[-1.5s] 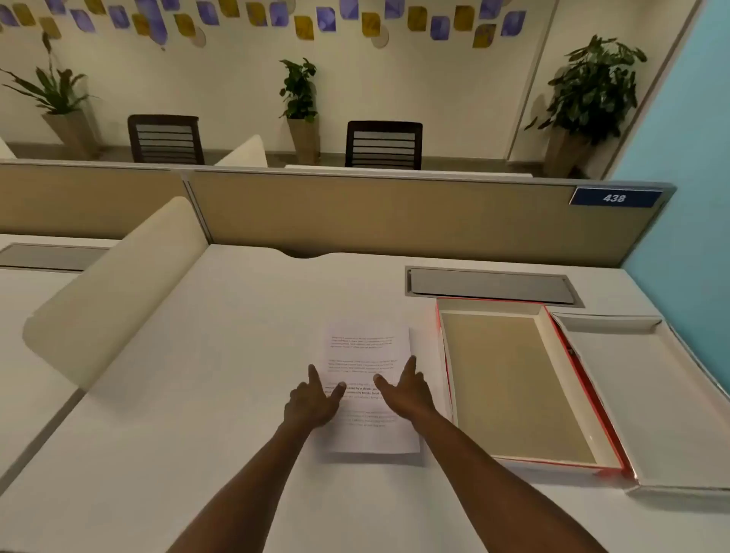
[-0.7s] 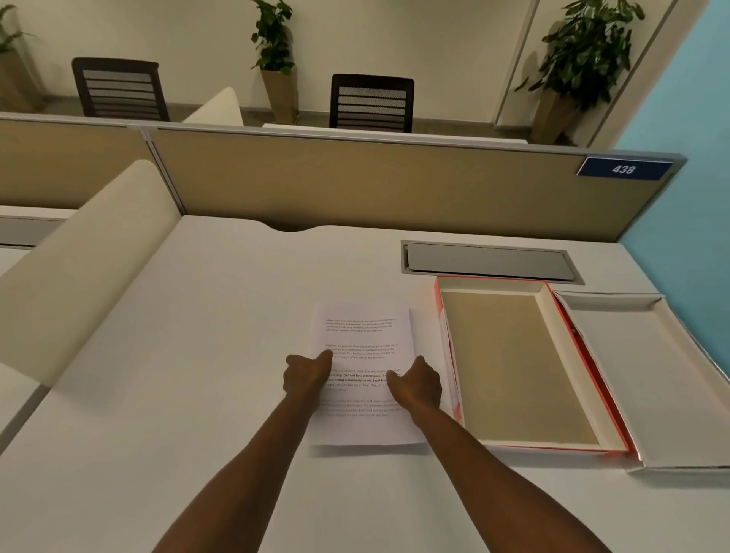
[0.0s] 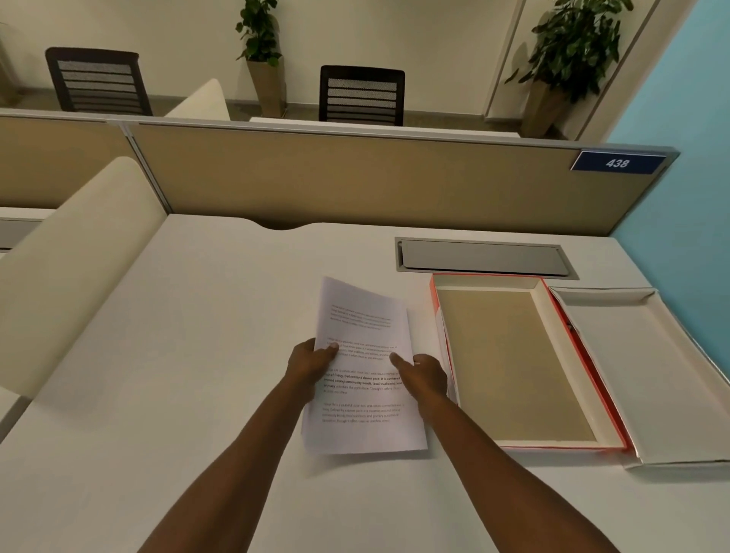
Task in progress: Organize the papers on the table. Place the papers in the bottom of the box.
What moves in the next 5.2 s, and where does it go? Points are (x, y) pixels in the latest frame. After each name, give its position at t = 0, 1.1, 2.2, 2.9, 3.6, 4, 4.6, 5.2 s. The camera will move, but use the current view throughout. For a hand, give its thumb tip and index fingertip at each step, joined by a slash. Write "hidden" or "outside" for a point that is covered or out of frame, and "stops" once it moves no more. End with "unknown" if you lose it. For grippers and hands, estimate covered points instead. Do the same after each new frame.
stack of printed white papers: (364, 368) (372, 342) (403, 331) (682, 358) (673, 374) (676, 372) (672, 365) (660, 366)
left hand: (336, 347)/(336, 350) (335, 350)/(330, 332) (374, 307)/(357, 298) (662, 339)/(635, 321) (691, 355)/(635, 339) (690, 350)/(639, 338) (707, 354)/(622, 330) (665, 374)/(614, 349)
right hand: (393, 352)/(415, 355) (399, 356)/(412, 333) (442, 328)/(455, 314) (688, 345)/(687, 338) (701, 341)/(682, 356) (704, 346)/(685, 360) (689, 345)/(683, 343) (678, 351)/(691, 346)

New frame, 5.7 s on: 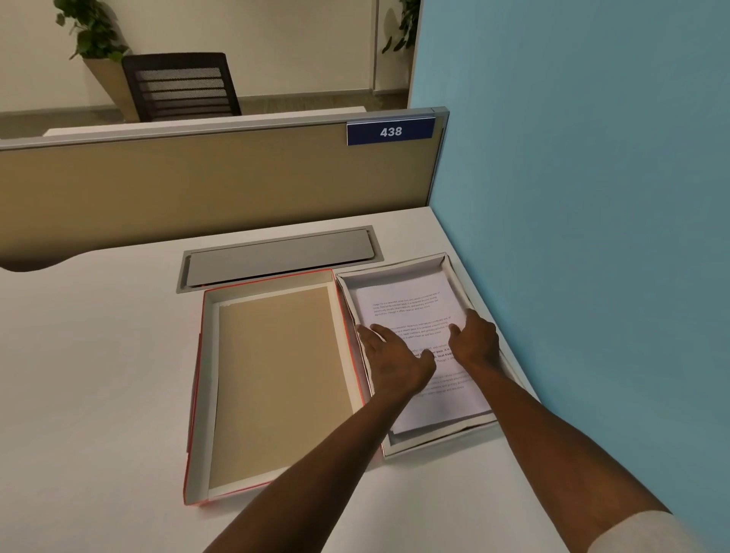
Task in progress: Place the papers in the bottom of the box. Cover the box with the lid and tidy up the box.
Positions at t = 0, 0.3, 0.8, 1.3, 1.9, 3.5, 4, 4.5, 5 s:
orange-edged box lid: (281, 379) (281, 379) (283, 378) (279, 380) (271, 387) (353, 334) (405, 344) (424, 341) (432, 345)
left hand: (428, 347)/(373, 321) (410, 353)/(373, 323) (242, 392)/(203, 369) (213, 400)/(202, 394) (183, 380)/(180, 358) (308, 323)/(330, 341) (318, 323)/(340, 332) (341, 315)/(356, 318) (369, 309)/(351, 316)
right hand: (452, 325)/(468, 317) (455, 318)/(468, 313) (341, 380)/(351, 355) (335, 385)/(344, 348) (360, 383)/(359, 358) (358, 288)/(372, 257) (480, 288)/(465, 277) (490, 311)/(476, 300) (497, 330)/(483, 326)

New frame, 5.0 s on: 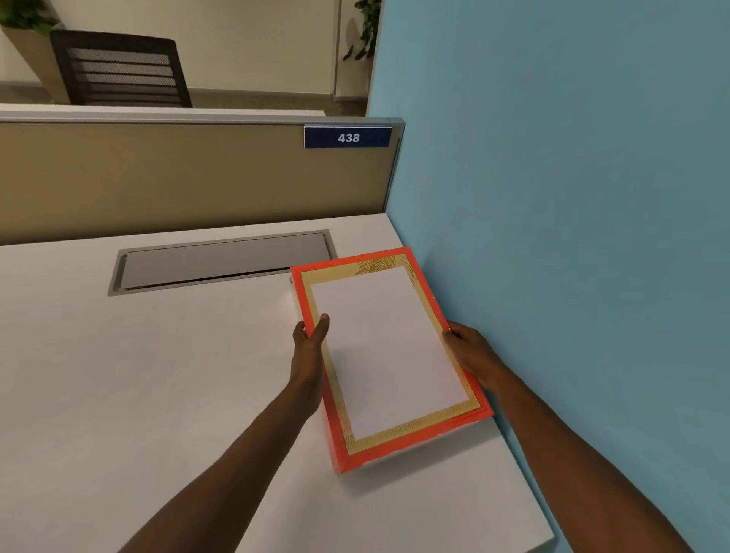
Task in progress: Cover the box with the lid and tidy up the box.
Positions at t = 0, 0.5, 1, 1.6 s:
left hand: (323, 313)/(304, 320) (342, 330)/(300, 318) (349, 338)/(301, 321) (346, 353)/(302, 331)
right hand: (446, 334)/(433, 330) (439, 330)/(435, 318) (434, 331)/(430, 308) (427, 348)/(436, 324)

